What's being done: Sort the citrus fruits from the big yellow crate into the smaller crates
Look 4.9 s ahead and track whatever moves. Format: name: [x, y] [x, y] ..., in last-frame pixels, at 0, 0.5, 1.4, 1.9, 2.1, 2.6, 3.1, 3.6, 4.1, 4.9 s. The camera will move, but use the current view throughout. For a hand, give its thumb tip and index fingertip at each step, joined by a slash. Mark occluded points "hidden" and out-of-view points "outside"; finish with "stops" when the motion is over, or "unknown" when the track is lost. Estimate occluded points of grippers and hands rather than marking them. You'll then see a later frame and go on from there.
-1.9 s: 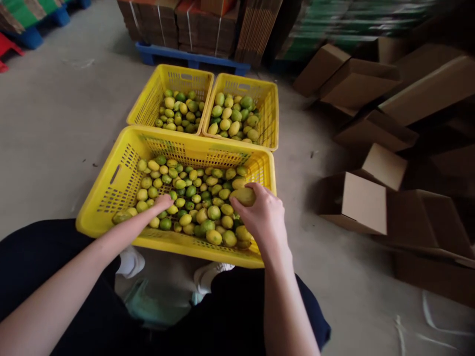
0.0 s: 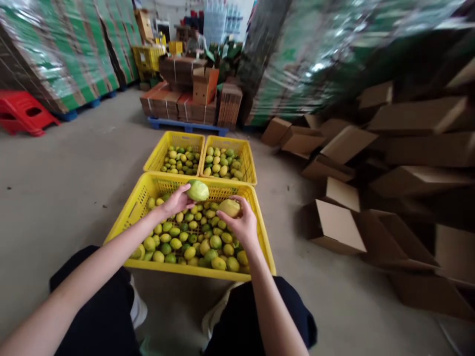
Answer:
yellow lemon: [229, 208] [208, 217] [207, 213] [207, 212] [204, 208] [207, 218] [209, 218] [208, 212] [208, 210] [208, 203]
green lemon with dark spots: [197, 191] [187, 218] [187, 209] [187, 208] [184, 200] [176, 202] [182, 201] [182, 201] [190, 205] [187, 202]
left hand: [191, 184]/[200, 196] [188, 203]/[186, 219] [193, 222]/[190, 202] [194, 216]/[188, 196] [185, 205]/[182, 192] [173, 193]/[182, 200] [175, 195]/[188, 194] [175, 197]/[190, 195] [188, 198]/[197, 203] [188, 218]/[186, 192]
right hand: [217, 211]/[231, 200] [201, 222]/[211, 205] [199, 218]/[210, 204] [199, 218]/[215, 204] [204, 213]/[220, 198] [208, 209]/[208, 209] [213, 205]/[207, 206] [214, 208]/[206, 206] [217, 200]/[204, 210] [203, 214]/[217, 198]

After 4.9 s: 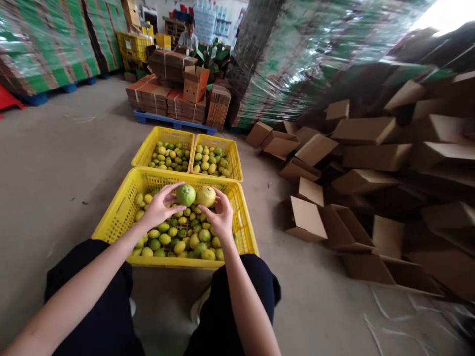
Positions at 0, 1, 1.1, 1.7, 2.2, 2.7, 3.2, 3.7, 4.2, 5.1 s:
yellow lemon: [206, 196] [198, 204] [201, 209] [198, 210] [195, 201] [191, 214] [181, 193] [184, 198] [186, 203] [183, 198]
green lemon with dark spots: [186, 195] [180, 192] [178, 197] [172, 198] [192, 212] [201, 210] [215, 202] [205, 201] [205, 206] [209, 205]
left hand: [187, 210]/[184, 185] [177, 186]/[180, 185] [178, 187]/[184, 187] [170, 183]/[182, 195] [191, 208]/[198, 202] [192, 202]/[196, 200] [188, 197]/[183, 189] [193, 208]/[187, 186] [179, 207]/[196, 196] [181, 193]/[185, 190]
right hand: [201, 205]/[214, 191] [203, 203]/[197, 199] [201, 205]/[197, 202] [197, 204]/[197, 203] [194, 211]/[193, 198] [192, 211]/[195, 200] [203, 204]/[212, 199] [200, 207]/[209, 193] [200, 213]/[206, 200] [206, 200]/[208, 199]

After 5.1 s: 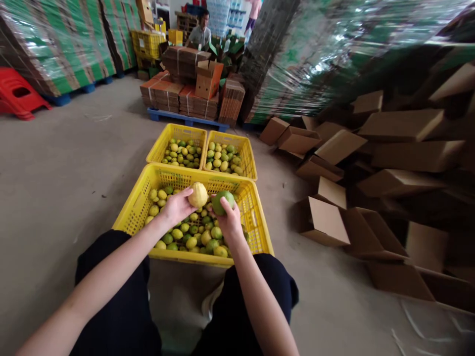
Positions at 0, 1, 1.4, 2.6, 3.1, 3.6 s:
yellow lemon: [197, 195] [190, 191] [189, 193] [197, 190] [186, 196] [189, 203]
left hand: [195, 190]/[199, 187] [192, 188]/[195, 185] [185, 182]/[197, 189] [192, 187]/[195, 180] [183, 182]/[193, 189] [186, 184]/[196, 190]
right hand: [221, 197]/[222, 197] [227, 192]/[217, 194] [225, 196]/[216, 197] [216, 204]/[228, 194] [222, 202]/[221, 200] [214, 210]/[216, 192]

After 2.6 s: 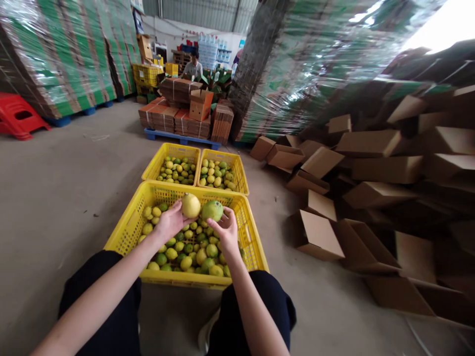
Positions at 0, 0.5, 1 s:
yellow lemon: [190, 206] [178, 212] [182, 219]
green lemon with dark spots: [212, 212] [213, 221] [207, 221]
left hand: [184, 202]/[188, 196] [177, 198]/[186, 205] [179, 200]/[188, 206]
right hand: [207, 219]/[218, 209] [213, 217]/[212, 216] [205, 225]/[207, 207]

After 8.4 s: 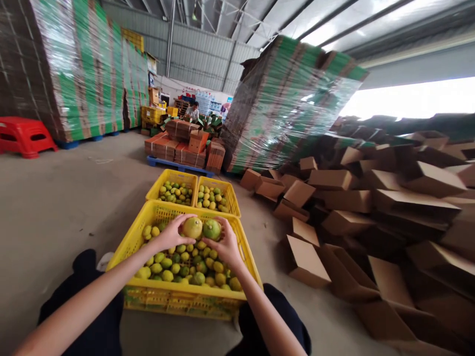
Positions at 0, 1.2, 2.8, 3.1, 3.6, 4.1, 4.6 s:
green lemon with a pale side: [212, 229] [214, 228] hidden [193, 245] [195, 235] [194, 233] [191, 229]
yellow lemon: [192, 227] [196, 230] [197, 247] [210, 241] [211, 238] [210, 238] [209, 231]
left hand: [196, 242]/[197, 219] [197, 240]/[192, 223] [194, 233]/[197, 232] [198, 243]/[195, 237] [202, 245]/[201, 227] [199, 244]/[199, 225] [190, 227]/[188, 223]
right hand: [204, 238]/[213, 221] [213, 234]/[220, 225] unknown

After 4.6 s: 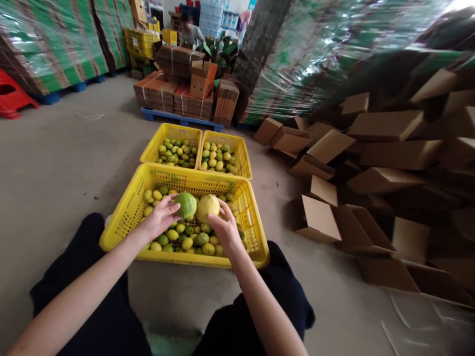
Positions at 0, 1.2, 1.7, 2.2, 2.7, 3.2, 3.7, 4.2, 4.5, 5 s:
green lemon with a pale side: [185, 206] [187, 212] [188, 207] [187, 207] [180, 208] [171, 214] [175, 211] [175, 210] [172, 209] [169, 200]
yellow lemon: [208, 208] [212, 215] [211, 213] [211, 209] [203, 213] [201, 224] [203, 218] [207, 217] [211, 221] [241, 207]
left hand: [182, 204]/[181, 197] [181, 207]/[193, 207] [191, 213]/[185, 198] [188, 222]/[183, 197] [177, 197]/[183, 195] [170, 198]/[177, 199] [172, 197]/[179, 200] [171, 199]/[181, 197] [169, 197]/[180, 200] [176, 195]/[180, 189]
right hand: [209, 215]/[213, 201] [217, 207]/[205, 210] [211, 206]/[218, 206] [202, 217]/[218, 201] [212, 211]/[206, 207] [205, 206]/[199, 212] [209, 205]/[199, 211] [214, 203]/[202, 205] [216, 205]/[206, 207] [249, 198]/[238, 196]

